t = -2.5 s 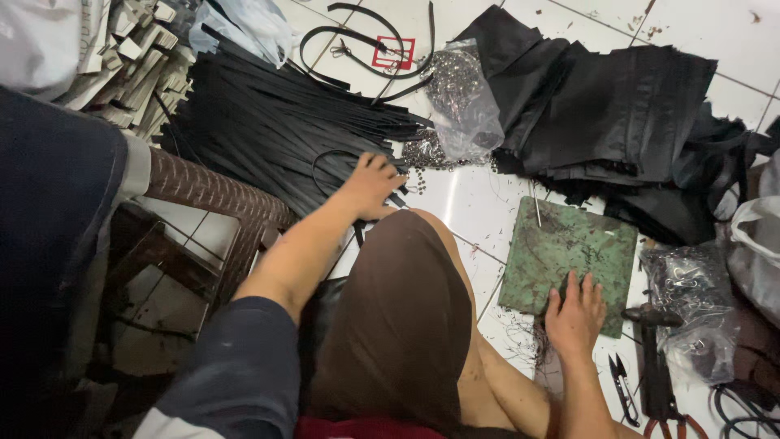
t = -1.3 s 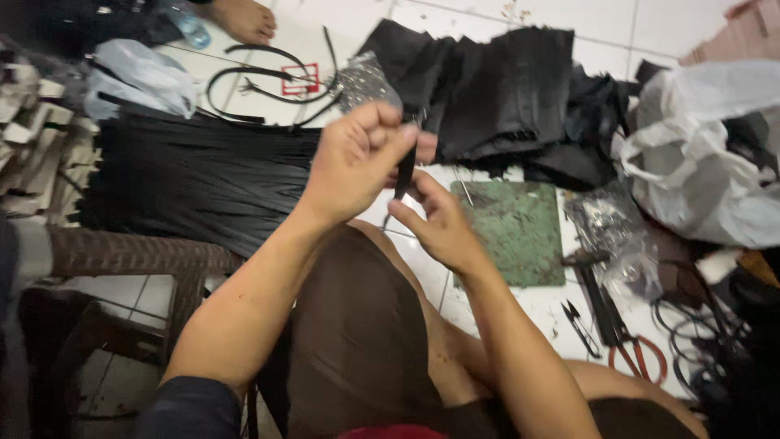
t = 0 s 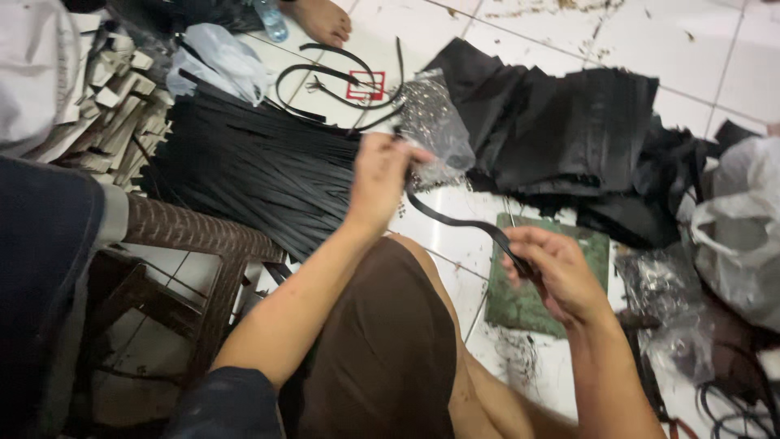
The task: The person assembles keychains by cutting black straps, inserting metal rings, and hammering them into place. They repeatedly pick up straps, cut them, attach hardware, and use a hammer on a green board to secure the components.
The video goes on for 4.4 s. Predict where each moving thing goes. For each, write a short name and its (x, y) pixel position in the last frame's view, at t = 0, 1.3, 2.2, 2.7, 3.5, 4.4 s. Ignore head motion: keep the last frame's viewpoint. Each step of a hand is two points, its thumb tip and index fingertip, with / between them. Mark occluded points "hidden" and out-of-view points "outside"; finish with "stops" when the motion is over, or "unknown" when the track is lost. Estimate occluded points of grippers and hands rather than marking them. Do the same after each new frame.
black strap with metal fitting: (457, 222) (366, 99) stops
plain black strap: hidden hidden (531, 293) (518, 284) (558, 296) (543, 297)
orange-handled scissors: (670, 422) (670, 422) (670, 422) (657, 411) (599, 405) (559, 390)
left hand: (405, 143)/(409, 146) (317, 202)/(315, 197) (512, 288)/(520, 278) (546, 308)/(549, 313) (570, 307)/(571, 316) (562, 313)/(555, 317)
right hand: (512, 250)/(500, 236) (489, 300)/(485, 291) (566, 301)/(557, 299) (662, 434)/(671, 429) (599, 429)/(578, 395) (544, 399)/(534, 382)

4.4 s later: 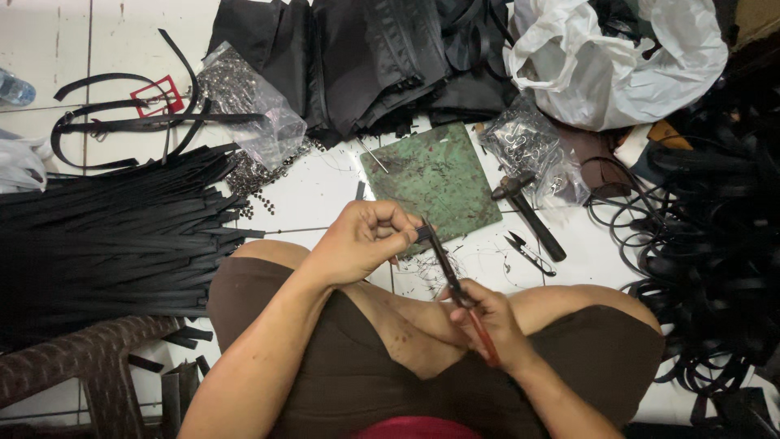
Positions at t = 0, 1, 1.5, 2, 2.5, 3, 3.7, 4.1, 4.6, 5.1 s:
plain black strap: (390, 232) (406, 190) (297, 218) (314, 221) (318, 223) (315, 221) (335, 213) (407, 214) (435, 212) (438, 211)
orange-handled scissors: (459, 296) (608, 254) stops
left hand: (414, 236)/(409, 243) (404, 182)/(397, 185) (138, 169)/(137, 180) (146, 188)/(144, 190) (166, 191)/(165, 197) (169, 192)/(168, 195) (223, 134)/(218, 127) (436, 217)/(443, 200) (432, 214)/(431, 218) (436, 217)/(436, 219)
right hand: (450, 313)/(442, 301) (463, 222)/(452, 180) (430, 263)/(416, 274) (447, 252)/(441, 265) (444, 250)/(440, 263) (440, 250)/(435, 259) (428, 232)/(436, 247) (466, 197)/(432, 208) (562, 188)/(554, 192) (552, 188)/(554, 183)

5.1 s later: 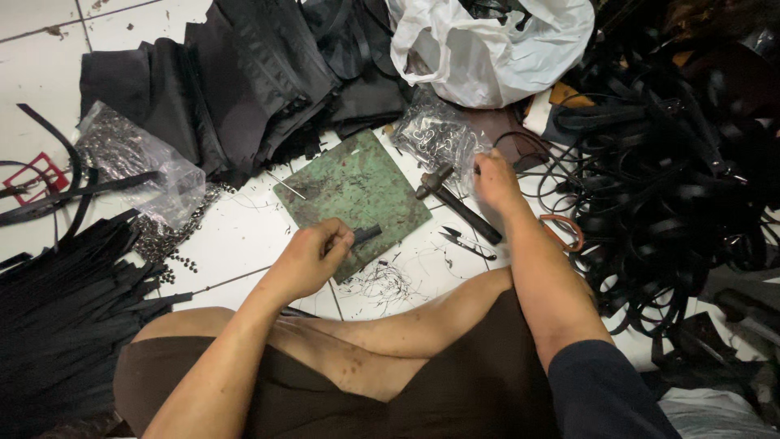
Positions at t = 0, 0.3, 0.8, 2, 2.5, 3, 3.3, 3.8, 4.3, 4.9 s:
plain black strap: (349, 239) (348, 244) (321, 268) (328, 288) (339, 276) (337, 278) (335, 277) (334, 279) (333, 274) (333, 272)
small metal swivel clasp: hidden hidden (414, 240) (363, 278) (371, 267) (360, 272) (361, 266) (363, 266) (362, 262) (368, 257)
left hand: (348, 246)/(350, 246) (343, 249)/(346, 249) (315, 278)/(319, 274) (327, 295)/(341, 292) (335, 289)/(346, 285) (341, 286)/(347, 287) (341, 287)/(351, 282) (338, 291)/(344, 273) (333, 283)/(341, 256) (344, 283)/(348, 271)
right hand: (474, 175)/(475, 169) (482, 174)/(485, 175) (423, 243)/(431, 245) (364, 273)/(360, 270) (369, 262)/(363, 255) (358, 279)/(358, 269) (356, 274)/(358, 272) (355, 278)/(358, 272) (360, 268)/(360, 265) (364, 263)/(366, 263)

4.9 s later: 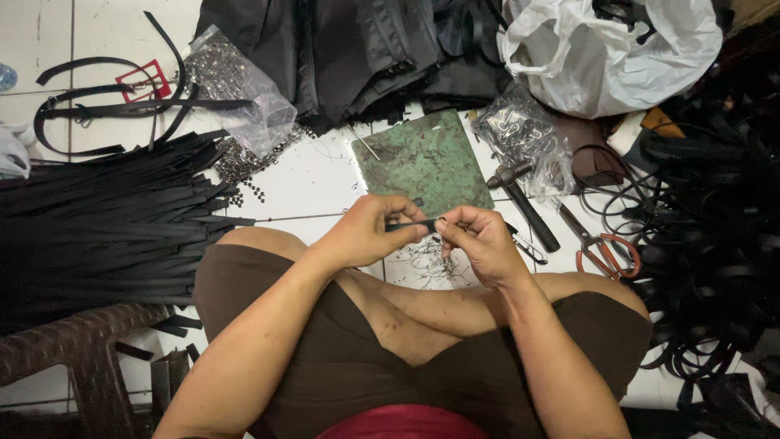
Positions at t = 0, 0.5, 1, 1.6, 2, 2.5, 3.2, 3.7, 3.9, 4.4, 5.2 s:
plain black strap: (408, 224) (389, 196) (324, 196) (368, 214) (355, 219) (350, 219) (343, 220) stops
small metal swivel clasp: (441, 221) (487, 202) (423, 203) (418, 207) (416, 210) (411, 207) (405, 206) (406, 207) (406, 209) (402, 209) (399, 211)
left hand: (420, 235)/(424, 226) (309, 195)/(307, 195) (245, 171)/(244, 157) (386, 203)/(386, 205) (384, 213)/(380, 213) (390, 209)/(388, 209) (381, 211)/(381, 210) stops
right hand: (437, 225)/(437, 226) (482, 205)/(481, 205) (414, 202)/(419, 205) (406, 210)/(413, 213) (401, 212)/(407, 214) (399, 210)/(403, 211) (397, 210)/(392, 212) (399, 210)/(396, 210) (401, 211)/(398, 212) (398, 211)/(397, 210) (392, 217)/(392, 212)

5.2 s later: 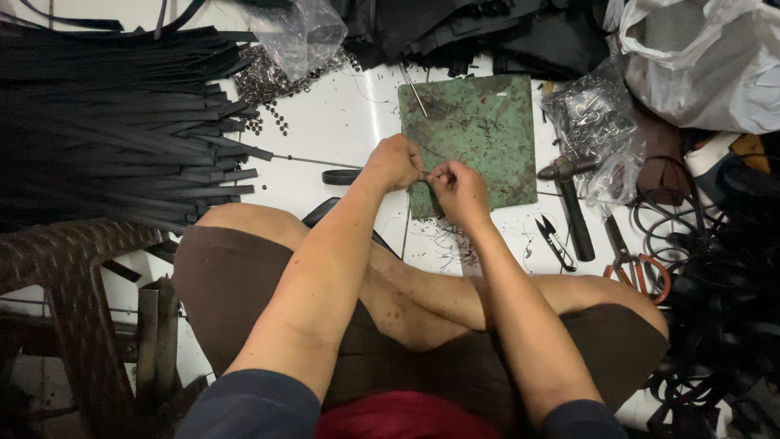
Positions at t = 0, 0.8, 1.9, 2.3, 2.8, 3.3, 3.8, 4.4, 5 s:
thin metal hole punch: (416, 94) (416, 94) (416, 94) (416, 94) (414, 88) (481, 152) (473, 161) (448, 170) (445, 170)
right hand: (432, 182)/(433, 177) (432, 180)/(432, 177) (434, 180)/(437, 175) (437, 181)/(437, 176) (423, 116)/(427, 109) (485, 160)/(487, 159) (478, 156)/(475, 157) (446, 167)/(442, 168) (443, 169)/(439, 170)

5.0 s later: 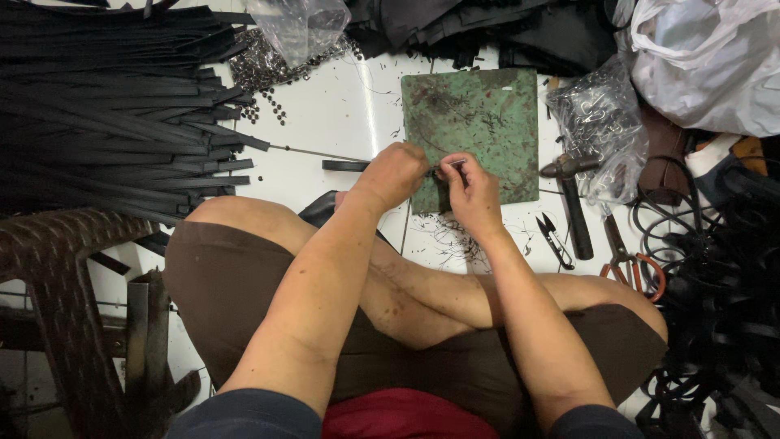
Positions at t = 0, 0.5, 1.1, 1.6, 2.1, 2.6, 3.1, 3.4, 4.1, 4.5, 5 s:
plain black strap: (370, 167) (371, 166) (373, 168) (376, 170) (376, 168) (375, 168) (374, 170) (376, 169) (374, 169) (369, 165) (413, 237)
small metal swivel clasp: hidden hidden hidden hidden (447, 173) (447, 173) (447, 173) (447, 173) (443, 171) (443, 158) (503, 229)
thin metal hole punch: (448, 166) (447, 166) (438, 162) (434, 164) (434, 167) (431, 165) (424, 172) (431, 167) hidden hidden hidden
dark-handled hammer: (573, 204) (573, 204) (573, 204) (573, 204) (574, 195) (472, 195) (459, 196) (513, 178) (527, 176) stops
left hand: (419, 173)/(414, 176) (418, 174)/(414, 176) (421, 151)/(431, 152) (437, 166)/(442, 163) (431, 172)/(434, 171) (423, 174)/(421, 179) (420, 176)/(422, 179) (424, 174)/(426, 176) (422, 172)/(417, 163) (416, 162)/(408, 160) (501, 266)/(498, 258)
right hand: (446, 165)/(442, 165) (445, 165)/(441, 165) (430, 169)/(431, 169) (449, 175)/(443, 160) (562, 198)/(579, 190) (464, 198)/(468, 192) (452, 196)/(470, 204) (504, 176)/(513, 189) (447, 172)/(442, 170) (474, 189)/(464, 180) (535, 243)/(510, 224)

